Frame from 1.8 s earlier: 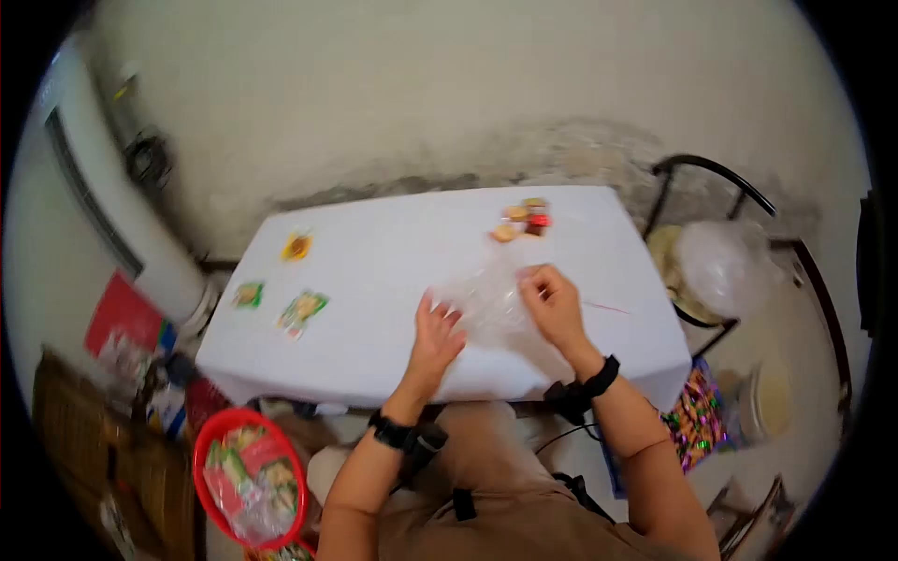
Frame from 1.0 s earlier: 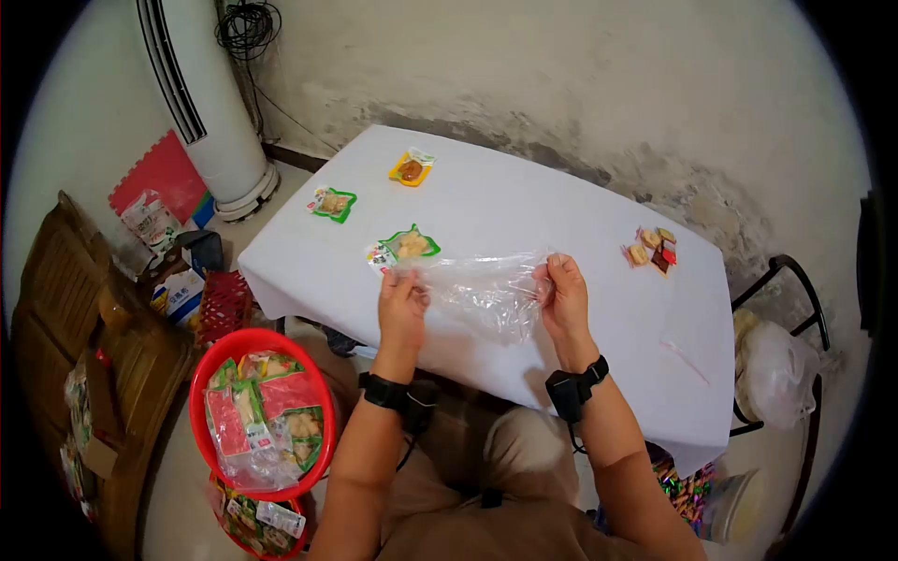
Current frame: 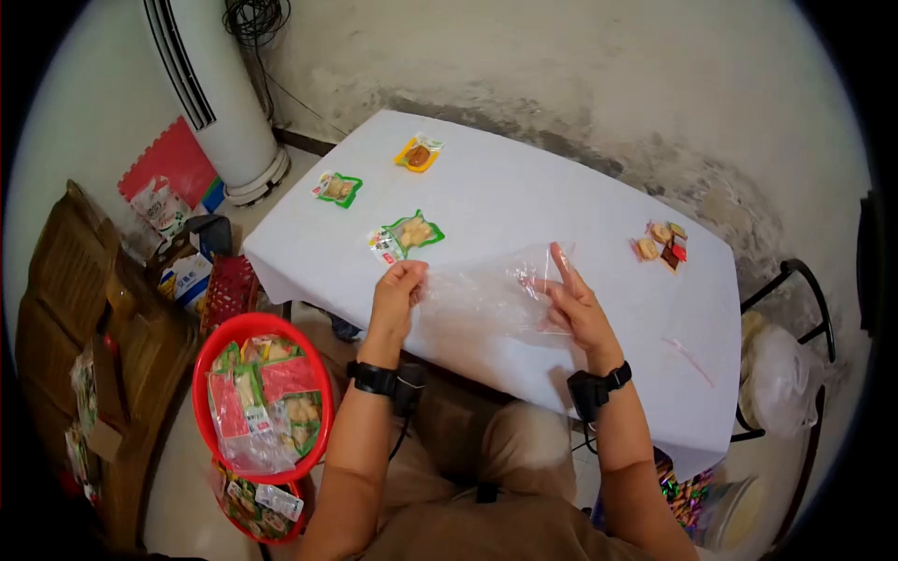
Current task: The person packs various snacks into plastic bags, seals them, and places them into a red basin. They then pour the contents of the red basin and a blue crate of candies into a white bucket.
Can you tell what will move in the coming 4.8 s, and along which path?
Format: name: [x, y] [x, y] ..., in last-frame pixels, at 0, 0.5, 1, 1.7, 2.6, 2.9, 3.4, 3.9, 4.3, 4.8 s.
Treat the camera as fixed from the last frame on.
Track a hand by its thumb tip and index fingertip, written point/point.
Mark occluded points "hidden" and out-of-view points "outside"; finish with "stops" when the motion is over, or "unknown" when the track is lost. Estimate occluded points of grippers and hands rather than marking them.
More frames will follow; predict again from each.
clear zip bag: [491, 292] [497, 277] [488, 277] [499, 283] [516, 297] [516, 276] [514, 274] [511, 279] stops
white-backed snack packet: [278, 501] [278, 501] [278, 501] [278, 501] [278, 501] [278, 501] [272, 494] [253, 506] [242, 486] [272, 476]
left hand: [421, 264]/[426, 263] [436, 277]/[436, 275] [197, 410]/[205, 407] [259, 519]/[242, 522] [254, 502]/[236, 494] [239, 502]/[233, 498] [288, 497]/[256, 488] [254, 514]/[245, 509] [248, 501]/[238, 490] [243, 494]/[225, 496]
right hand: [555, 284]/[555, 245] [565, 273]/[565, 240] [572, 289]/[563, 261] [569, 287]/[558, 272] [572, 296]/[560, 289] [569, 284]/[559, 278] [570, 286]/[557, 279] [565, 289]/[558, 279] [563, 291]/[555, 282] [558, 293]/[545, 286]

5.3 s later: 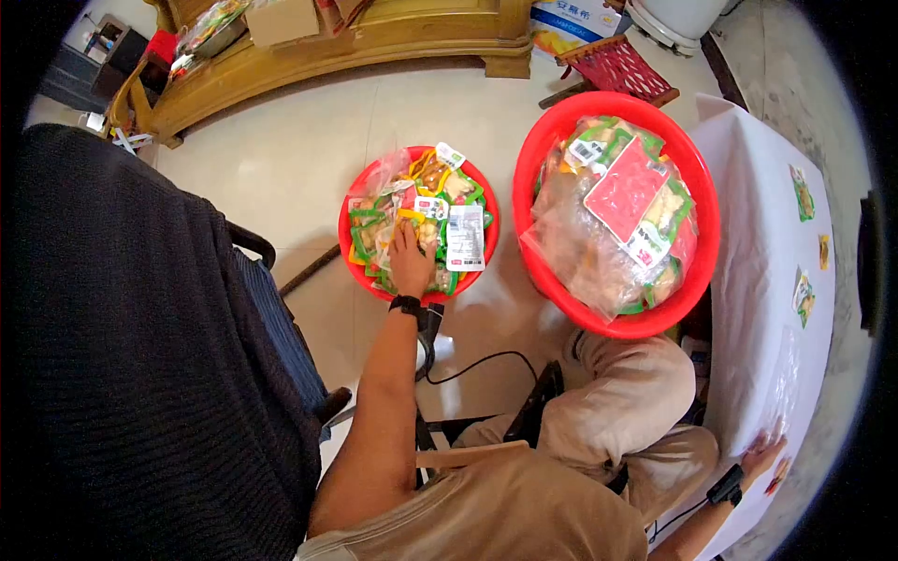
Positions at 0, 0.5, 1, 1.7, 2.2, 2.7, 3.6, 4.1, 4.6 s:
clear zip bag: [779, 400] [783, 392] [777, 396] [773, 394] [785, 423] [774, 478] [841, 399] [832, 278] [831, 313]
green snack packet with white label: [803, 296] [803, 296] [803, 296] [803, 296] [803, 296] [803, 296] [803, 296] [803, 296] [814, 335]
red snack packet: hidden hidden hidden [406, 180] [809, 327] [797, 380] stops
left hand: [434, 241]/[408, 219] [368, 241]/[358, 233] [420, 194]/[399, 191] [381, 159]/[391, 154] [821, 358]/[830, 364] [799, 398]/[804, 394] [821, 402]/[826, 401] [823, 283]/[825, 280] [817, 324]/[825, 324]
right hand: [783, 435]/[782, 422] [783, 433]/[779, 418] [782, 436]/[783, 425] [780, 439]/[780, 425] [779, 485]/[784, 467] [756, 529]/[765, 513] [826, 432]/[834, 396] [799, 298]/[824, 285] [802, 329]/[807, 325]

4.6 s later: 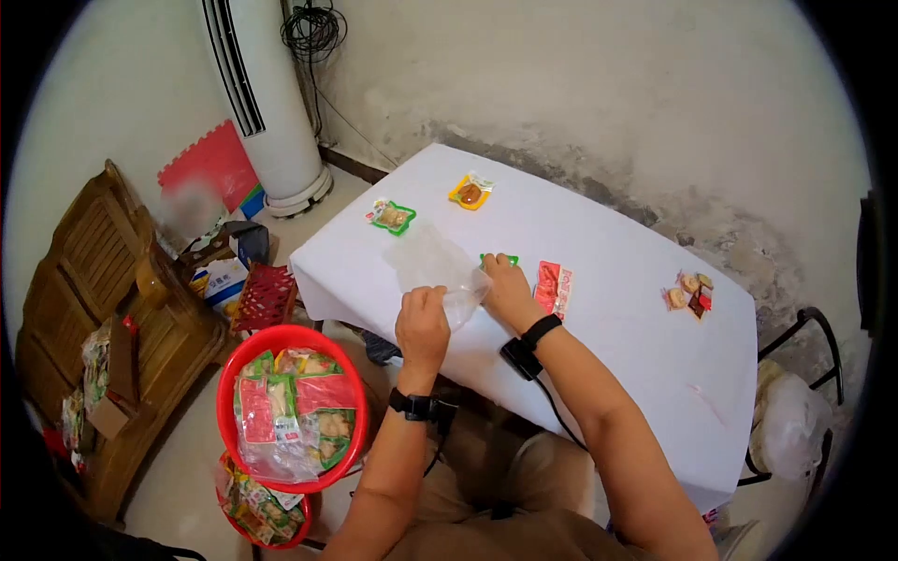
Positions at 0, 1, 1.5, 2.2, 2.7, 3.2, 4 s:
clear zip bag: [438, 269] [472, 288] [480, 301] [507, 301] [506, 309] [493, 312] [497, 312]
green snack packet with white label: [500, 266] [536, 332] [486, 311] [499, 291] [500, 292] [492, 293] [484, 288]
red snack packet: [553, 289] [553, 289] [553, 289] [553, 289] [551, 289] [567, 313] [506, 324]
left hand: [436, 299]/[441, 286] [504, 324]/[510, 312] [521, 342]/[530, 329] [514, 334]/[519, 326] [508, 360]/[510, 329] [478, 346]/[471, 339] [508, 351]/[508, 344]
right hand: [482, 286]/[484, 274] [555, 334]/[545, 324] [517, 309]/[506, 305] [546, 331]/[537, 333] [553, 280]/[565, 249] [582, 292]/[583, 293] [531, 336]/[522, 325]

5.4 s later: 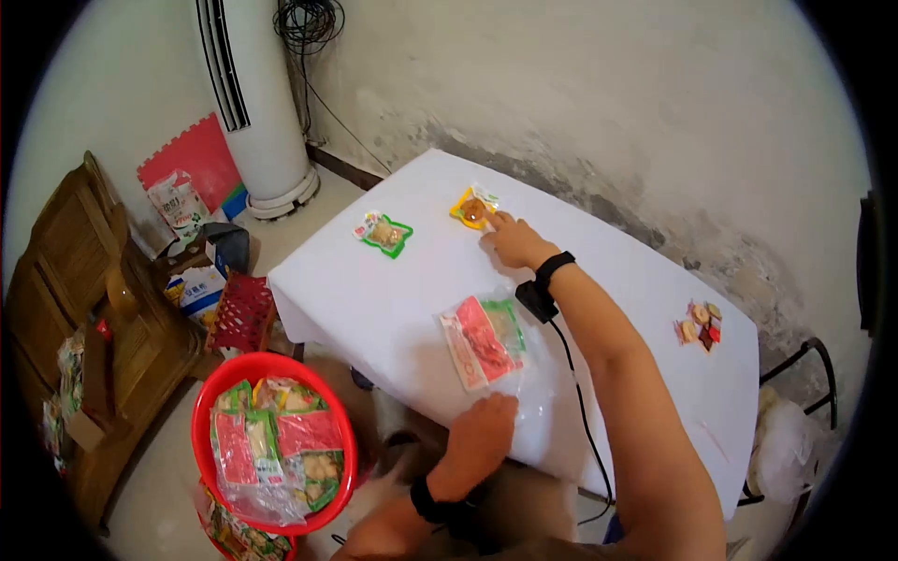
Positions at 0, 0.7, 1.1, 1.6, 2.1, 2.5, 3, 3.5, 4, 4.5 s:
clear zip bag: [488, 351] [502, 354] [513, 361] [508, 356] [501, 354] [500, 347] [503, 353] [500, 356] [504, 351] [505, 341]
green snack packet with white label: [505, 325] [509, 329] [517, 336] [517, 340] [508, 335] [496, 318] hidden hidden hidden hidden
yellow snack packet: [474, 208] [612, 319] [621, 393] [562, 434] [529, 379] [511, 335] [497, 333] [501, 329] stops
red snack packet: [476, 342] [482, 346] [491, 352] [489, 354] [478, 354] [473, 351] [471, 356] [470, 354] [482, 354] [482, 340]
left hand: [507, 412]/[507, 409] [511, 395]/[515, 378] [523, 392]/[529, 373] [526, 393]/[529, 376] [523, 400]/[533, 382] [522, 400]/[532, 385] [526, 401]/[528, 389] [509, 388]/[504, 385] [468, 340]/[466, 337] [410, 254]/[405, 230]
right hand: [501, 248]/[489, 240] [617, 283]/[613, 266] [623, 399]/[639, 375] [582, 431]/[580, 420] [539, 400]/[535, 378] [548, 377]/[544, 358] [568, 404]/[559, 395] unknown

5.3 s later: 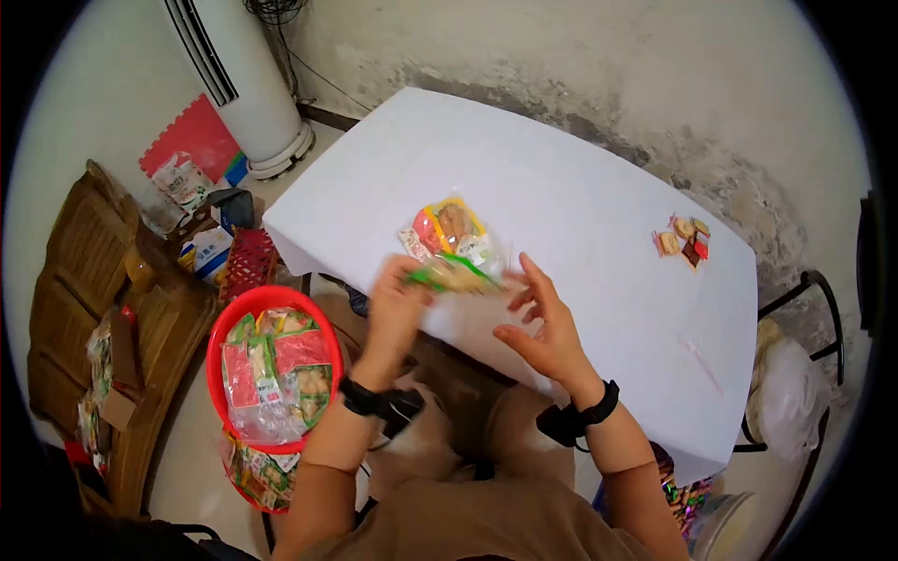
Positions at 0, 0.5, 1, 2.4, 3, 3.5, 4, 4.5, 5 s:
clear zip bag: [456, 241] [454, 250] [447, 254] [456, 258] [509, 281] [525, 298] [541, 296] stops
green snack packet: [452, 276] [515, 320] [459, 268] [424, 252] [487, 282] [553, 354] [573, 345] stops
yellow snack packet: [459, 229] [459, 229] [453, 225] [459, 229] [517, 262] [560, 332] [573, 334] stops
red snack packet: [422, 236] [424, 251] [411, 243] hidden hidden [492, 339] [515, 323] stops
left hand: [426, 279]/[421, 265] [463, 299]/[459, 288] [459, 304]/[465, 287] [480, 327]/[480, 310] [472, 314]/[475, 305] [466, 225]/[471, 220] [497, 235]/[499, 233] [500, 226]/[506, 228] [497, 224]/[505, 230]
right hand: [501, 318]/[518, 265] [545, 315]/[538, 308] [489, 265]/[482, 257] [524, 274]/[521, 254] [581, 313]/[583, 309] [615, 233]/[613, 229] [623, 244]/[621, 241] stops

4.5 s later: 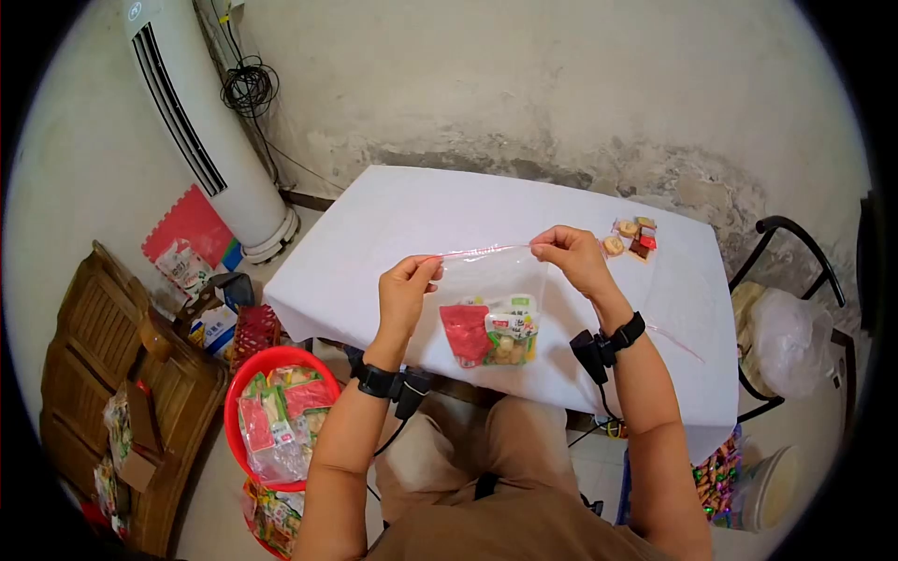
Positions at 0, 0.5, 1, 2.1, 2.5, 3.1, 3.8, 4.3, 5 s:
left hand: [433, 257]/[440, 259] [432, 257]/[440, 261] [501, 253]/[498, 238] [500, 258]/[498, 255] [505, 266]/[500, 251] [505, 267]/[499, 263] [495, 263]/[488, 263] [501, 264]/[496, 261] [488, 265]/[485, 263]
right hand: [535, 246]/[534, 245] [538, 247]/[536, 248] [518, 253]/[519, 252] [528, 254]/[526, 254] [529, 256]/[526, 254] [526, 265]/[523, 257] [525, 266]/[522, 258] [524, 266]/[523, 259] [531, 261]/[531, 259]

